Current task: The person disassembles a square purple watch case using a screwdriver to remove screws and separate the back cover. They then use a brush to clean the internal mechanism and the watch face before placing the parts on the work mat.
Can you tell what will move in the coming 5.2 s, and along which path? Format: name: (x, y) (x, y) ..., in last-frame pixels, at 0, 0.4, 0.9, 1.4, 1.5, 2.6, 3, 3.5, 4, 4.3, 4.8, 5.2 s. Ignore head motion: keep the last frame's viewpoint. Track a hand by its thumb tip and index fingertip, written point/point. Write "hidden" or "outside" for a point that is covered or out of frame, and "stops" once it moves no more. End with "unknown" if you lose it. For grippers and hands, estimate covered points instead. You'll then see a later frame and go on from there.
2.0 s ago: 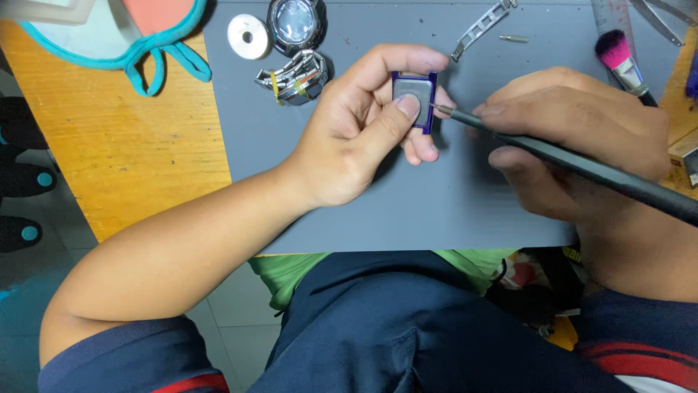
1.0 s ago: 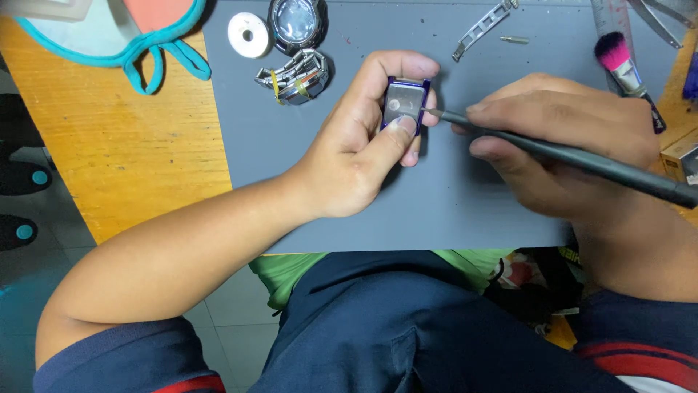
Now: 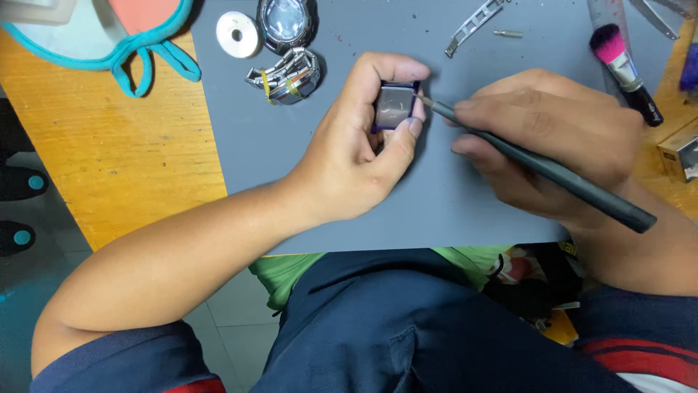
dark grey precision screwdriver: (540, 164) (543, 161) (540, 134) (539, 132) (539, 131) (536, 143) (535, 146) (548, 140) (539, 148) (533, 155) (628, 146) (652, 153)
square purple watch case: (395, 106) (393, 116) (382, 115) (380, 114) (379, 115) (384, 101) (386, 104) (389, 101) (384, 99) (384, 98) (402, 101) (414, 98)
purple and steel watch back cover: (394, 107) (392, 117) (381, 115) (379, 114) (378, 115) (383, 101) (386, 104) (390, 102) (386, 100) (385, 99) (401, 101) (414, 98)
left hand: (415, 123)/(423, 79) (414, 127)/(415, 90) (415, 129)/(406, 91) (411, 128)/(404, 92) (410, 128)/(403, 92) (355, 70)/(412, 70) (374, 76)/(413, 74) (380, 87)/(414, 74) (379, 83)/(411, 69) (383, 80)/(411, 65) (411, 100)/(433, 59) (414, 101)/(411, 65)
right hand: (460, 147)/(461, 117) (455, 148)/(453, 119) (460, 133)/(449, 106) (466, 134)/(454, 106) (467, 135)/(453, 107) (459, 138)/(449, 109) (457, 145)/(447, 116) (464, 139)/(455, 108) (455, 145)/(447, 117) (456, 149)/(442, 127) (535, 129)/(517, 105) (555, 120)/(540, 102)

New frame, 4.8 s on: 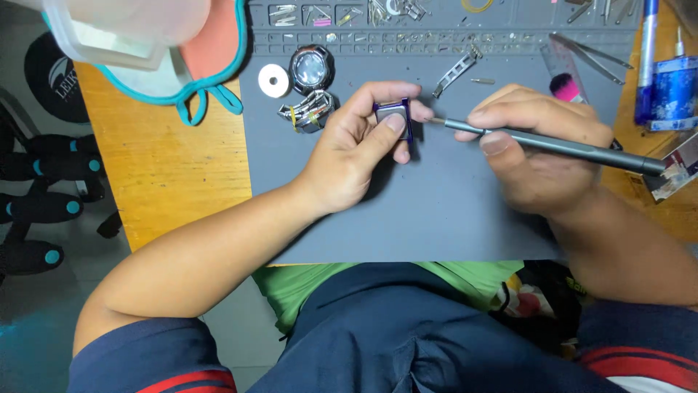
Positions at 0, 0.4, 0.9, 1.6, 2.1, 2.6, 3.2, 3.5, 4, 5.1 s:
dark grey precision screwdriver: (549, 143) (566, 148) (543, 151) (509, 163) (501, 157) (509, 138) (508, 145) (505, 147) (508, 143) (459, 123)
square purple watch case: (394, 120) (402, 118) (394, 115) (394, 118) (389, 119) (388, 119) (388, 120) (386, 119) (389, 120) (413, 118)
purple and steel watch back cover: (393, 120) (402, 118) (393, 116) (394, 119) (389, 120) (390, 122) (391, 122) (389, 121) (391, 122) (414, 118)
left hand: (399, 119)/(415, 91) (401, 119)/(400, 95) (392, 114)/(410, 90) (390, 112)/(410, 96) (385, 108)/(403, 101) (382, 106)/(403, 101) (383, 106)/(405, 101) (381, 105)/(403, 100) (383, 105)/(404, 101) (399, 121)/(418, 83)
right hand: (484, 133)/(474, 119) (497, 127)/(489, 116) (478, 132)/(471, 122) (453, 149)/(453, 130) (444, 140)/(442, 126) (450, 130)/(441, 118) (450, 137)/(443, 124) (447, 145)/(439, 130) (449, 145)/(441, 121) (421, 124)/(430, 115)

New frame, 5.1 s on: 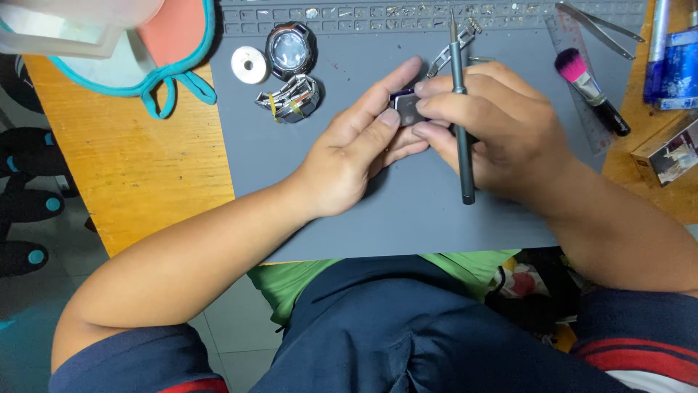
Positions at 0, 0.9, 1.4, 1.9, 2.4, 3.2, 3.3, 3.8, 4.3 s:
dark grey precision screwdriver: (460, 115) (478, 105) (514, 69) (588, 100) (563, 99) (558, 68) (557, 66) (490, 97) (489, 97)
square purple watch case: (408, 109) (418, 114) (412, 107) (407, 102) (411, 108) (413, 93) (411, 90) (412, 87) (416, 91)
purple and steel watch back cover: (409, 109) (456, 71) (482, 50) (466, 62) stops
watch movement with square white dial: hidden (416, 114) (412, 107) (405, 102) (407, 109) (407, 114) (408, 112) (413, 105) (421, 106)
white plastic spacer ring: hidden (417, 114) (412, 107) (405, 102) (408, 109) (407, 114) (408, 112) (413, 105) (421, 106)
left hand: (392, 114)/(412, 68) (401, 118)/(419, 69) (397, 115)/(428, 78) (385, 98)/(428, 78) (387, 104)/(432, 87) (387, 103)/(428, 76) (387, 102)/(425, 68) (392, 104)/(424, 67) (401, 106)/(429, 75)
right hand: (417, 117)/(427, 107) (444, 102)/(444, 103) (508, 40)/(499, 38) (556, 98)/(516, 66) (514, 100)/(478, 88) (523, 69)/(479, 72) (527, 65)/(482, 68) (417, 136)/(443, 111) (431, 110)/(447, 107)

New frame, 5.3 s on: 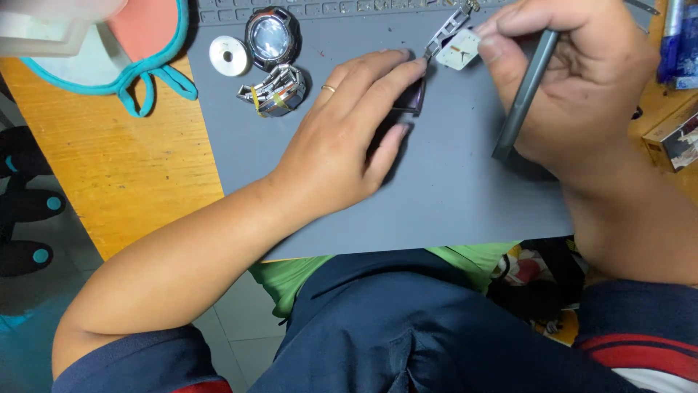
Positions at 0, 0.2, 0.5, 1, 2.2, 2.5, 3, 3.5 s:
dark grey precision screwdriver: (542, 55) (539, 77) (545, 97) (539, 106) (490, 102) (487, 103) (489, 104) (489, 110)
square purple watch case: (409, 96) (407, 80) stops
watch movement with square white dial: (459, 49) (441, 88) (433, 125) (429, 140) (416, 116) stops
white plastic spacer ring: (435, 90) (441, 89) (433, 126) (429, 140) (417, 116) stops
left hand: (402, 122)/(416, 63) (399, 125)/(408, 67) (412, 152)/(438, 100) (422, 173)/(432, 118) (413, 138)/(415, 90) stops
right hand: (487, 31)/(509, 28) (464, 84)/(488, 81) (472, 146)/(466, 129) (486, 152)/(479, 134) (430, 144)/(455, 99) stops

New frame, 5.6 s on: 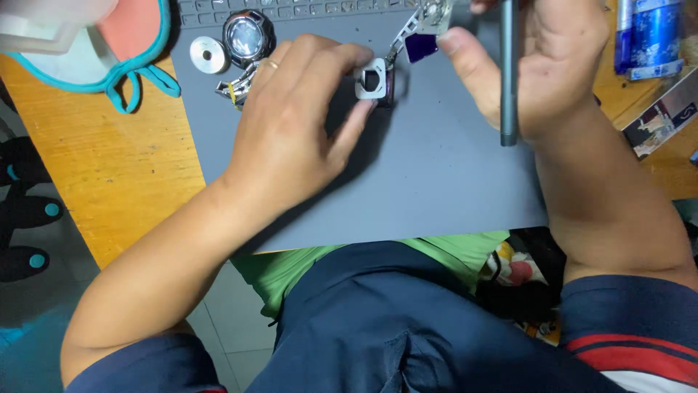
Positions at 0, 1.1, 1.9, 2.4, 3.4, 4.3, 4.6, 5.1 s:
dark grey precision screwdriver: hidden (459, 54) (517, 53) (514, 52) (514, 9) (511, 13) (518, 10) outside
watch movement with square white dial: hidden (399, 42) (394, 37) (397, 42) (393, 47) (390, 48) (383, 38) (374, 28)
white plastic spacer ring: (371, 80) (369, 6) stops
tiny silver button battery: hidden hidden hidden hidden (402, 44) (394, 46) (407, 18) (419, 7)
left hand: (365, 98)/(364, 59) (392, 56)/(406, 14) (383, 47)/(403, 10) (387, 56)/(404, 16) (391, 58)/(406, 28) (389, 56)/(403, 27) (383, 45)/(394, 16) (373, 36)/(379, 10)

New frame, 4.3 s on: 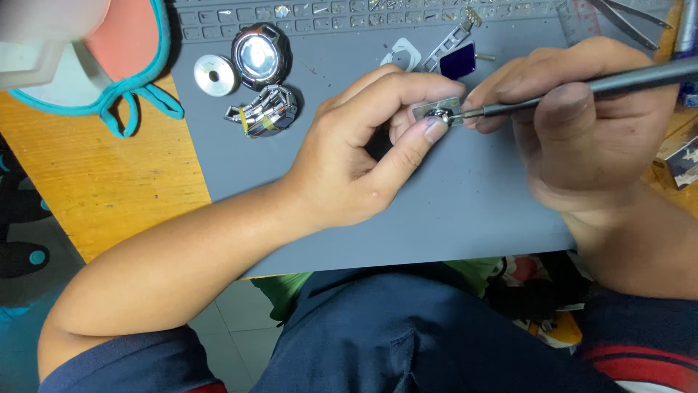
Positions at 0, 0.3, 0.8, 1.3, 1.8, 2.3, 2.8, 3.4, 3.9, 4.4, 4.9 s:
dark grey precision screwdriver: (589, 88) (600, 89) (607, 17) (596, 19) (611, 83) (596, 59) (603, 51) (651, 71) outside outside (578, 99)
watch movement with square white dial: (437, 111) (429, 98) (419, 88) (423, 83) (450, 106) (460, 116) (470, 127) (479, 157) (463, 137) (465, 122) (465, 121)
tiny silver button battery: (445, 116) (464, 87) (476, 69) (487, 51) (497, 35) stops
left hand: (436, 121)/(454, 89) (428, 107)/(443, 75) (418, 97)/(428, 69) (417, 97)/(422, 66) (433, 109)/(451, 87) (438, 123)/(470, 119) (446, 132)/(456, 92) (456, 171)/(458, 154) (438, 153)/(488, 107) (445, 146)/(478, 92) (450, 147)/(462, 101)
right hand: (556, 98)/(508, 95) (579, 92)/(522, 76) outside/(525, 3) (622, 9)/(555, 0) (683, 47)/(607, 59) (484, 123)/(546, 114) (494, 107)/(558, 97) (490, 133)/(561, 132) outside/(661, 124) (697, 140)/(668, 101) (488, 125)/(539, 75)

